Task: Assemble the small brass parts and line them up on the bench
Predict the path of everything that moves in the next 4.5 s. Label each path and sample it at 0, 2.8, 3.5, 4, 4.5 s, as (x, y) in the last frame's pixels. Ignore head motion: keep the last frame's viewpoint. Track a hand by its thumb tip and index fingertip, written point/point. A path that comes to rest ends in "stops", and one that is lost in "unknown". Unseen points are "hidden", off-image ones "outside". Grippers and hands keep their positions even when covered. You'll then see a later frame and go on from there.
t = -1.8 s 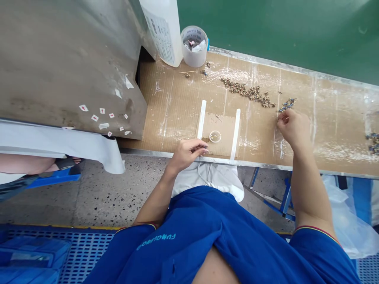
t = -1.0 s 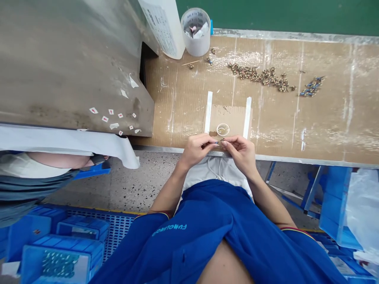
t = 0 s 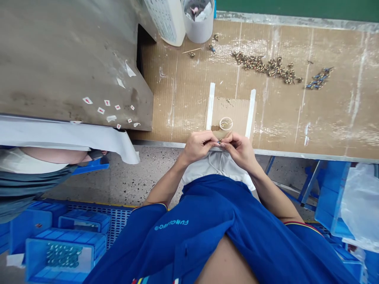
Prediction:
small blue-grey metal piece: hidden hidden (207, 137) (213, 139) (216, 139)
left hand: (219, 142)/(216, 147) (82, 100)/(71, 96) (209, 136)/(208, 136) (217, 142)/(215, 139) (218, 137)/(219, 138)
right hand: (217, 144)/(223, 147) (319, 113)/(320, 110) (244, 123)/(245, 116) (223, 121)/(223, 125) (231, 119)/(231, 125)

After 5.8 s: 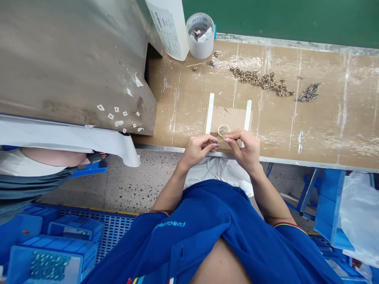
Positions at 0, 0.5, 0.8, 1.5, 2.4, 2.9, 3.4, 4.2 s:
small brass part: hidden hidden hidden (275, 122) (225, 146) (223, 144) (224, 146) (222, 149)
thin wooden toothpick: (222, 140) (224, 130) stops
left hand: (218, 144)/(217, 145) (217, 143)/(217, 144) (218, 143)/(217, 143) (218, 143)/(217, 144) (223, 147)/(221, 151) (222, 146)/(220, 151) (221, 148)/(220, 152) (218, 148)/(216, 154)
right hand: (225, 138)/(224, 143) (227, 130)/(225, 131) (279, 103)/(277, 101) (276, 116)/(272, 119) (225, 144)/(226, 144) (223, 145)/(225, 145) (222, 146)/(224, 148) (223, 149)/(224, 155)

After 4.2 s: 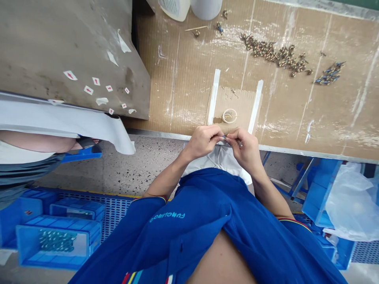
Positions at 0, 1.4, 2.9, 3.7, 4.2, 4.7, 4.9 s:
small blue-grey metal piece: (223, 138) (223, 141) (316, 83) hidden hidden hidden hidden
right hand: (227, 137)/(228, 143) (223, 141)/(229, 143) (317, 86)/(316, 85) (316, 91)/(310, 90) (315, 91)/(309, 91) (317, 92)/(312, 91) (314, 95)/(307, 96)

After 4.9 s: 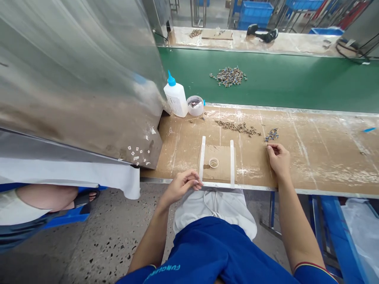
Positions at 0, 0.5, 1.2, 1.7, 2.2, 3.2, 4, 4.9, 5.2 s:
small blue-grey metal piece: (198, 182) (207, 176) (206, 173) stops
thin wooden toothpick: (214, 163) (214, 163) (213, 162) (216, 162) (215, 161) (211, 168) (209, 169) (215, 162) (215, 162)
left hand: (201, 181)/(198, 181) (210, 177)/(208, 177) (209, 172)/(207, 173) (209, 173)/(208, 173) (208, 171)/(207, 171) stops
right hand: (267, 146)/(265, 147) (217, 164)/(216, 162) (212, 158)/(211, 162) (217, 158)/(217, 163) (216, 158)/(216, 162) (212, 164)/(213, 169) (210, 166)/(212, 171) (252, 136)/(251, 137) (250, 137)/(249, 138)

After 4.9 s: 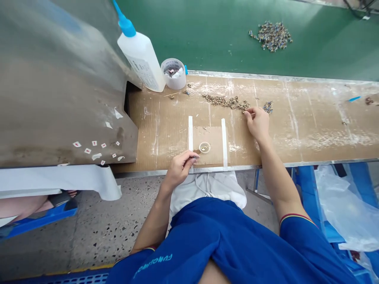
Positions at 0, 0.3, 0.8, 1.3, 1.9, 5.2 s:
small blue-grey metal piece: (195, 159) (196, 160) (200, 161) (201, 162) (201, 165) hidden
small brass part: (244, 112) (241, 113) (211, 158) (204, 160) (203, 163) hidden
left hand: (194, 158)/(199, 159) (194, 159)/(199, 160) (201, 162)/(202, 163) (202, 162)/(202, 166) (201, 163)/(201, 168) unknown
right hand: (245, 113)/(243, 114) (242, 115)/(241, 115) (211, 158)/(211, 157) (204, 160)/(205, 159) (202, 164)/(205, 165) (273, 127)/(271, 129)

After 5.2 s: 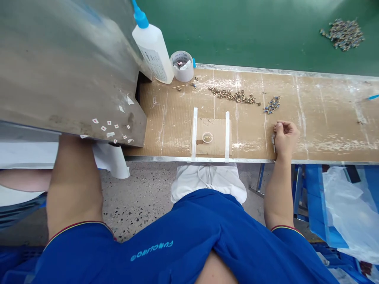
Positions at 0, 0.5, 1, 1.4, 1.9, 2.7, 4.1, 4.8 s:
small blue-grey metal piece: hidden hidden (82, 172) (170, 151) (195, 152) (200, 149) stops
thin wooden toothpick: (208, 137) (208, 137) (208, 137) (208, 137) (208, 137) (207, 136) (203, 147) (206, 137)
right hand: (278, 122)/(276, 124) (277, 126)/(276, 125) (277, 128)/(277, 125) (277, 129)/(277, 125) (233, 133)/(234, 130) (208, 133)/(207, 139) (207, 144)/(204, 148) (209, 136)/(207, 136)

